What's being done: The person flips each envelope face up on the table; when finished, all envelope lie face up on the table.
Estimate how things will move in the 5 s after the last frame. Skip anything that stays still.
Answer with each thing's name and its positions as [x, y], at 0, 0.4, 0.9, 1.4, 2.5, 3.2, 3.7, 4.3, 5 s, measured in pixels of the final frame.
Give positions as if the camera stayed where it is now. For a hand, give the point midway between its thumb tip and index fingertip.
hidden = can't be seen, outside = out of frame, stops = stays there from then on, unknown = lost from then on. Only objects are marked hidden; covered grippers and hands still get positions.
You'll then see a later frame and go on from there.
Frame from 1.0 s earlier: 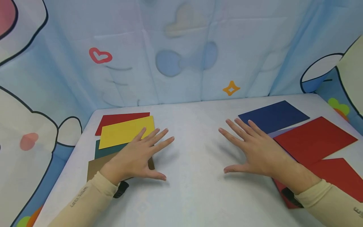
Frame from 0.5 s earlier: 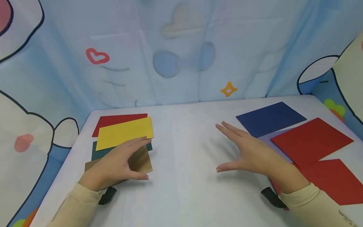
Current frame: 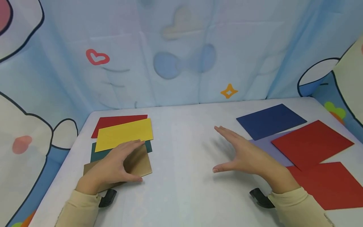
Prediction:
gold envelope: [118, 168] [118, 168] [118, 168] [118, 169] [157, 173] [182, 168] [183, 168] [183, 169] [188, 170]
left hand: [155, 159] [154, 161] [152, 162] [151, 162] [187, 169] [212, 162] [189, 166] [168, 174] [174, 173]
right hand: [222, 146] [222, 147] [222, 148] [221, 151] [218, 155] [223, 156] [222, 160] stops

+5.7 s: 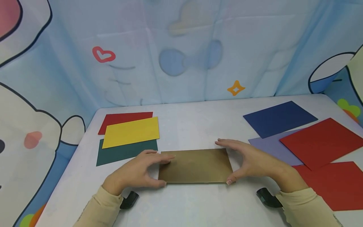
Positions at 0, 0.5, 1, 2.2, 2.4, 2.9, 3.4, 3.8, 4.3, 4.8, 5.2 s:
gold envelope: [196, 166] [199, 161] [198, 157] [199, 148] [196, 148] [195, 154] [196, 157] [198, 162] [198, 165] [198, 165] [198, 162]
left hand: [181, 168] [182, 166] [181, 158] [177, 152] [177, 150] [177, 149] [181, 154] [181, 158] [184, 163] [183, 164] [183, 161]
right hand: [229, 160] [229, 159] [229, 159] [228, 142] [228, 142] [227, 145] [226, 148] [227, 155] [226, 158] [226, 163] [226, 159]

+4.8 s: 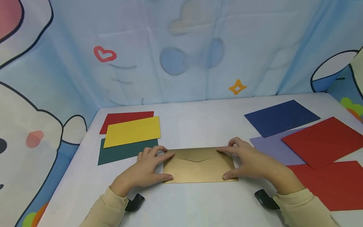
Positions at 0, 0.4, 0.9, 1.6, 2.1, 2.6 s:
gold envelope: [200, 165] [200, 161] [201, 139] [197, 126] stops
left hand: [185, 164] [185, 161] [180, 139] [143, 138] [142, 139] [142, 143]
right hand: [228, 162] [228, 158] [229, 137] [226, 123] [223, 138] [225, 144]

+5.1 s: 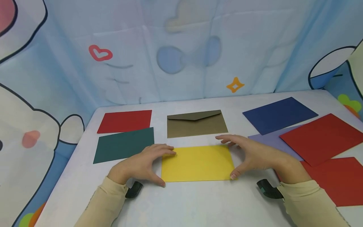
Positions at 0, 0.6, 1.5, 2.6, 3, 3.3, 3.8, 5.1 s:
yellow envelope: [198, 163] [198, 164] [199, 162] [202, 164] [203, 166] [203, 165] [202, 161] [203, 142]
left hand: [181, 167] [182, 166] [185, 162] [189, 171] [190, 172] [191, 173] [192, 168] [183, 148]
right hand: [231, 155] [231, 157] [231, 155] [231, 154] [231, 153] [231, 153] [231, 153] [231, 138]

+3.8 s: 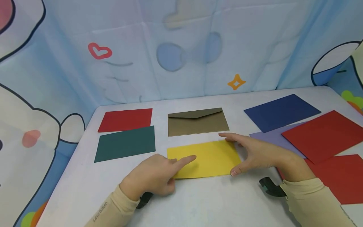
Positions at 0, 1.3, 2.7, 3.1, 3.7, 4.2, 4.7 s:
yellow envelope: [204, 160] [204, 141] [202, 156] [203, 155] [200, 146] [200, 143] [199, 143]
left hand: [193, 166] [184, 146] [186, 151] [187, 157] [183, 151] [182, 148] [161, 143]
right hand: [232, 152] [232, 136] [230, 152] [232, 153] [231, 146] [231, 144] [231, 142]

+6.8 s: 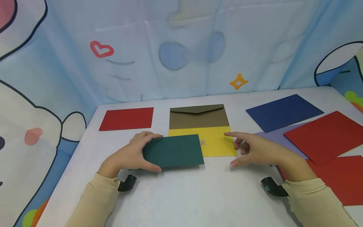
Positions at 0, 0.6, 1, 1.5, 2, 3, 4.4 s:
dark green envelope: hidden [201, 180] [203, 180] [203, 180] [209, 177] [210, 178] [210, 159]

